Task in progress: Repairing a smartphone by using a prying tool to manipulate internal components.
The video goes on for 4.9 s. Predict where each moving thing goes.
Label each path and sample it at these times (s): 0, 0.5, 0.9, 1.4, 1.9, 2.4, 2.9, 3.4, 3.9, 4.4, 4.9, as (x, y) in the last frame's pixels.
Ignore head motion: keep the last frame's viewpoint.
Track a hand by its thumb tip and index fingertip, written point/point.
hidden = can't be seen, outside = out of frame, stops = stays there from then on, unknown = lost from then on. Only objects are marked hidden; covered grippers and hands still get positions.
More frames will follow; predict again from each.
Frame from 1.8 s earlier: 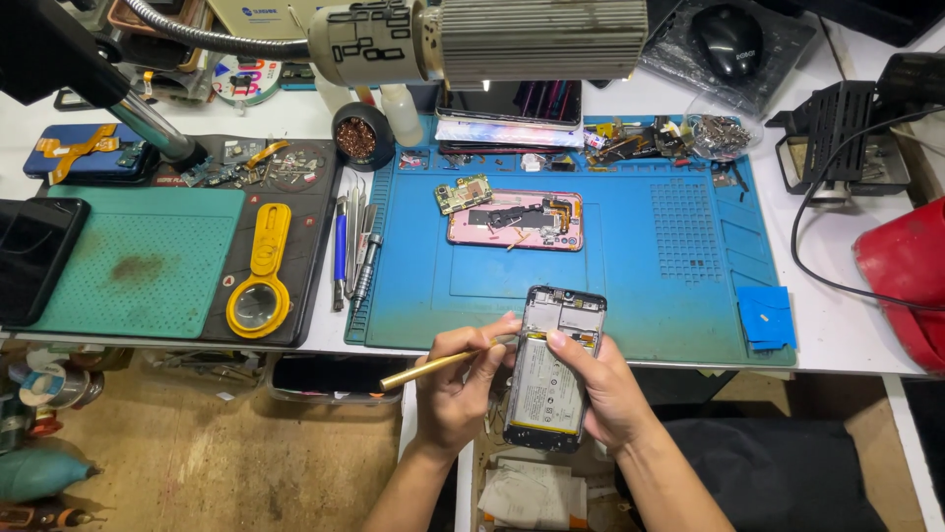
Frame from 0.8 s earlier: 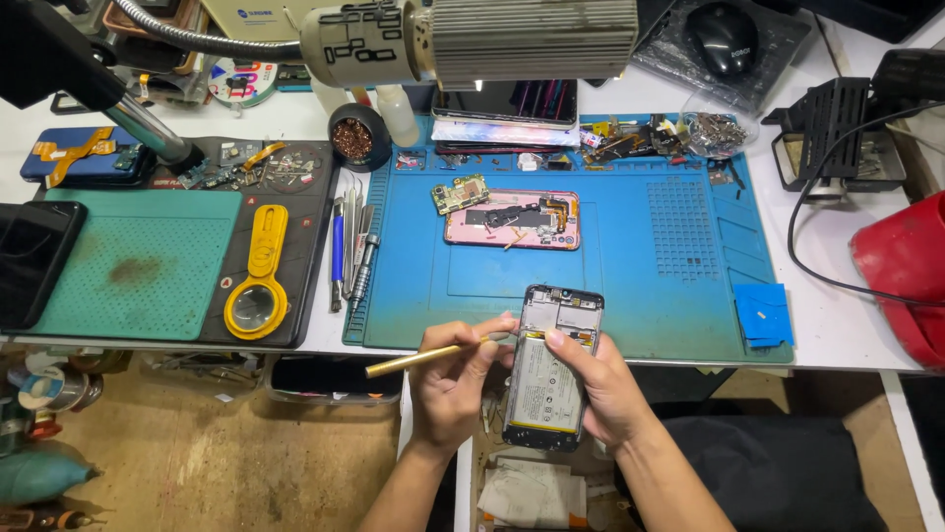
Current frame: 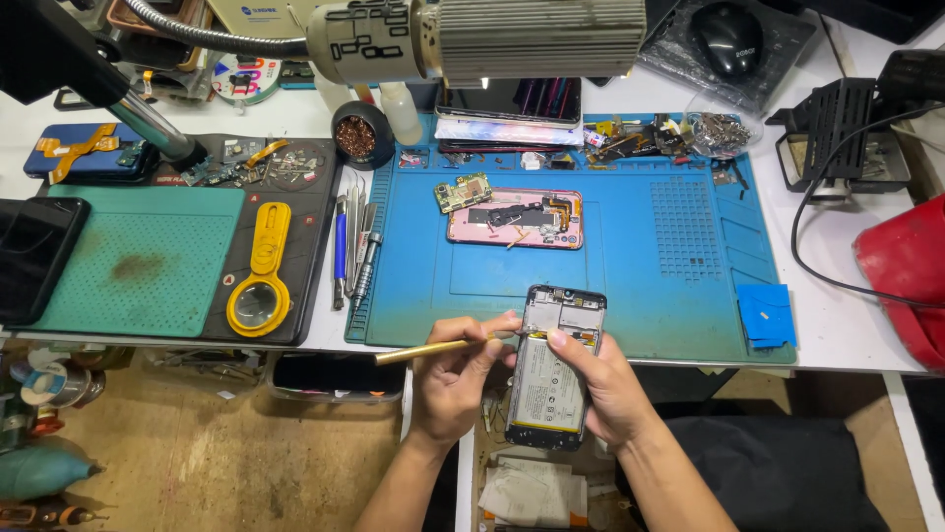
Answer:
gold-handled prying knife: (443, 347) (446, 362) (437, 341) (443, 345) (448, 349) (447, 366) (438, 332) (437, 329) (442, 343) stops
left hand: (494, 347)/(481, 340) (493, 348)/(487, 342) (486, 344)/(474, 332) (491, 348)/(479, 337) (489, 351)/(482, 341) (495, 351)/(487, 347) (484, 336)/(469, 327) (484, 332)/(465, 325) (493, 346)/(477, 338) stops

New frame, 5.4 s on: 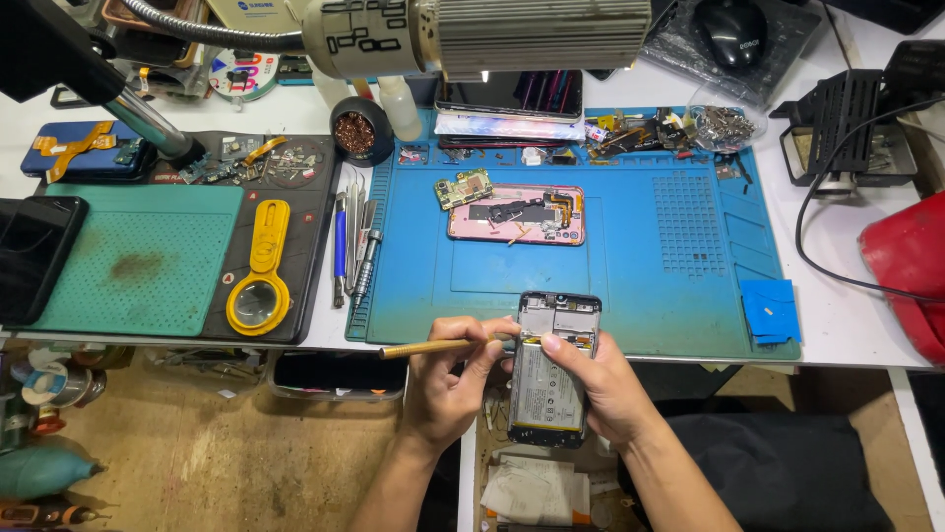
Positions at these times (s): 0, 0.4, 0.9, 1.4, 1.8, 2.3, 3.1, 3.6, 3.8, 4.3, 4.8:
gold-handled prying knife: (447, 344) (456, 358) (460, 376) (486, 410) (469, 401) (468, 385) (471, 395) (469, 387) (475, 393) (498, 423) (509, 427)
left hand: (497, 348)/(483, 341) (501, 350)/(496, 349) (509, 357)/(501, 353) (528, 375)/(515, 375) (522, 361)/(505, 369) (518, 361)/(507, 354) (523, 365)/(511, 361) (517, 362)/(509, 358) (522, 365)/(512, 364) (538, 379)/(526, 376) (534, 387)/(529, 380)
right hand: (544, 341)/(521, 329) (550, 336)/(528, 319) (556, 335)/(533, 316) stops

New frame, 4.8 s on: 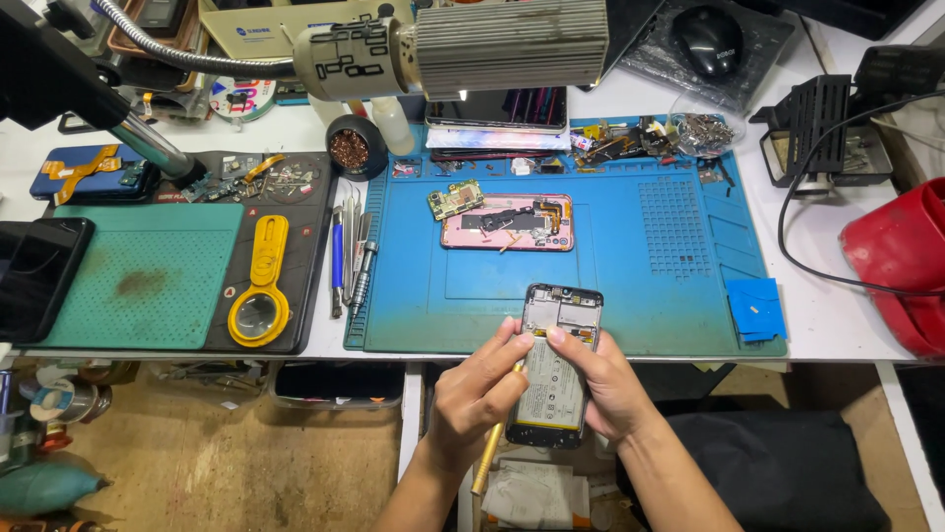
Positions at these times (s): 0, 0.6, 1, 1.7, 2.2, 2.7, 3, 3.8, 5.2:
gold-handled prying knife: (499, 426) (477, 390) (453, 374) (458, 373) (445, 362) stops
left hand: (522, 385)/(517, 379) (515, 363)/(521, 362) (498, 351)/(502, 356) (499, 351)/(502, 352) (498, 351)/(494, 354) (493, 352)/(497, 352) (495, 348)/(496, 351) stops

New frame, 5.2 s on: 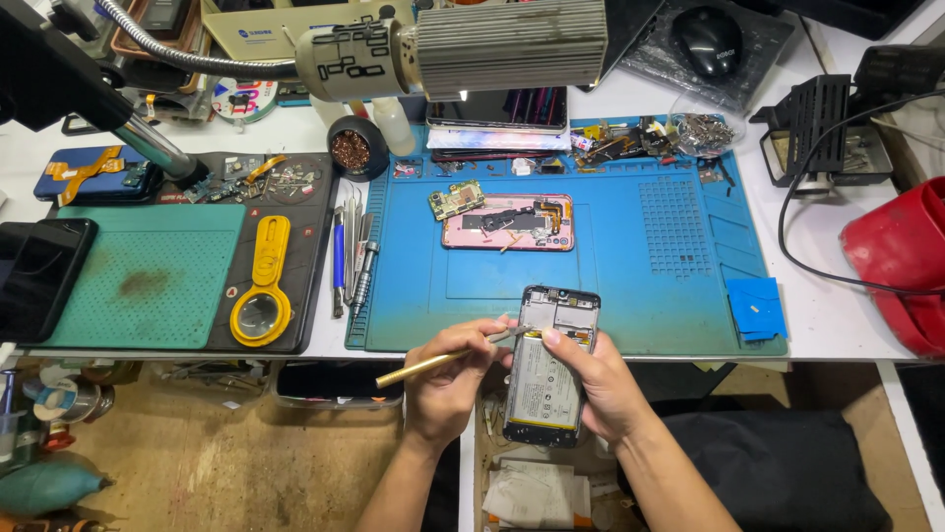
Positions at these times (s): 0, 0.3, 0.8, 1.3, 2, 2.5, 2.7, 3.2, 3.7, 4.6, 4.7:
opened black smartphone with exposed battery: (551, 366) (552, 366) (554, 365) (551, 367) (555, 376) (584, 391) (606, 366) (631, 339) (613, 347) stops
gold-handled prying knife: (446, 358) (454, 368) (448, 371) (443, 357) (428, 340) (404, 338) (398, 337) (402, 336) (379, 394) (342, 446) (333, 451)
left hand: (490, 349)/(491, 352) (496, 350)/(501, 357) (499, 355)/(503, 360) (488, 349)/(487, 345) (469, 334)/(463, 328) (439, 332)/(437, 327) (438, 324)/(433, 326) (455, 329)/(441, 330) (418, 399)/(409, 398) (376, 448)/(370, 443) (376, 453)/(367, 447)
right hand: (545, 335)/(520, 321) (547, 333)/(526, 318) (550, 334)/(531, 318) (544, 335)/(523, 320) (558, 339)/(527, 310) (598, 352)/(566, 309) (622, 330)/(594, 281) (652, 307)/(626, 263) (626, 314)/(599, 275) (622, 322)/(600, 298) (623, 319)/(600, 292)

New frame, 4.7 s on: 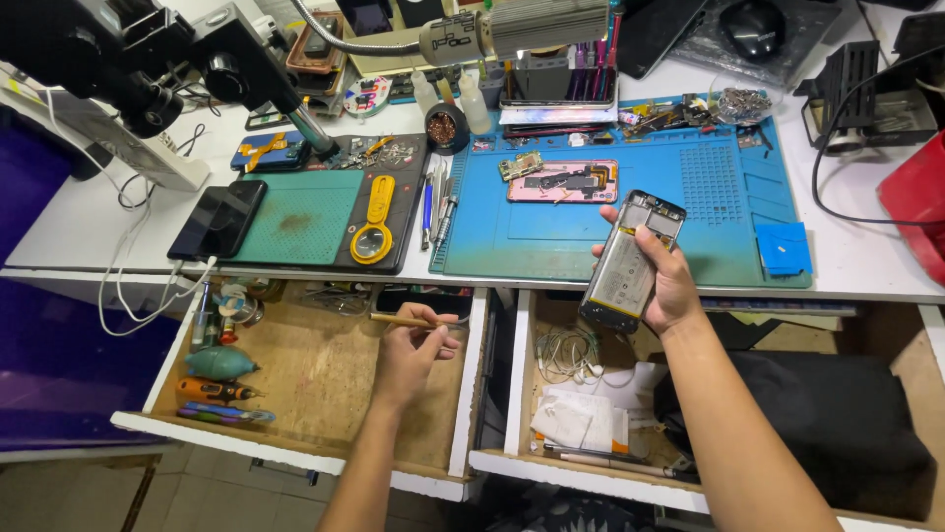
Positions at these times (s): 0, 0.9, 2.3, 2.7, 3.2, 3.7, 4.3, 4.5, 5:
opened black smartphone with exposed battery: (632, 263) (561, 309) (529, 343) (570, 280) stops
gold-handled prying knife: (415, 322) (440, 290) (388, 239) (456, 247) (489, 255) (491, 255) (497, 269) stops
left hand: (444, 330)/(438, 324) (470, 275)/(452, 282) (413, 216)/(416, 225) (474, 233)/(472, 238) (518, 254)/(503, 249) (519, 255)/(505, 249) (525, 263)/(510, 260) stops
right hand: (637, 235)/(621, 216) (545, 282)/(527, 276) (509, 313)/(500, 284) (554, 251)/(554, 250) (561, 253)/(553, 240) (565, 252)/(558, 239) stops

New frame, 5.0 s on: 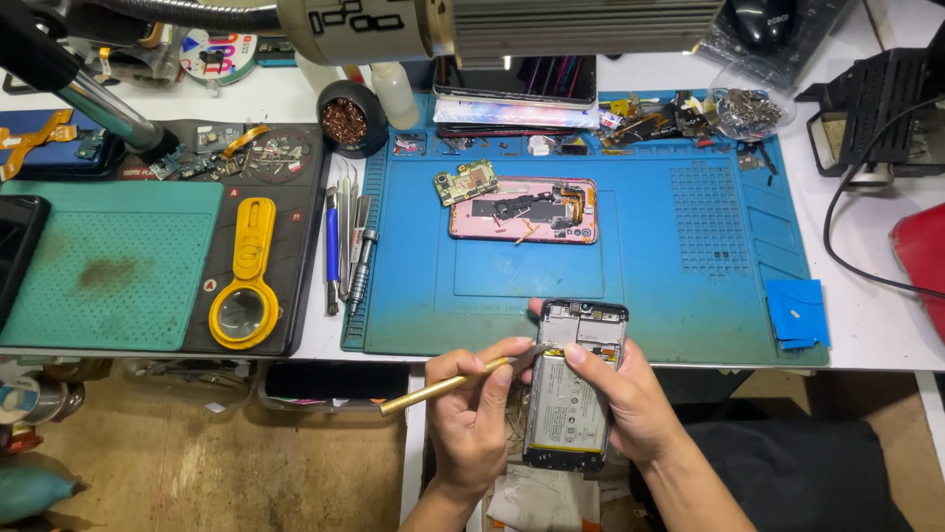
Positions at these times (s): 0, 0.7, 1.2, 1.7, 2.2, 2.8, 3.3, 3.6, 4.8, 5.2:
gold-handled prying knife: (459, 380) (478, 423) (500, 453) (385, 437) (454, 356) (376, 354) (445, 381) (449, 374) (444, 373) (451, 376)
left hand: (500, 373)/(481, 373) (519, 396)/(503, 398) (540, 396)/(526, 420) (436, 404)/(437, 403) (479, 372)/(487, 373) (412, 346)/(412, 338) (483, 375)/(492, 365) (484, 370)/(489, 358) (474, 370)/(477, 362) (485, 372)/(489, 366)

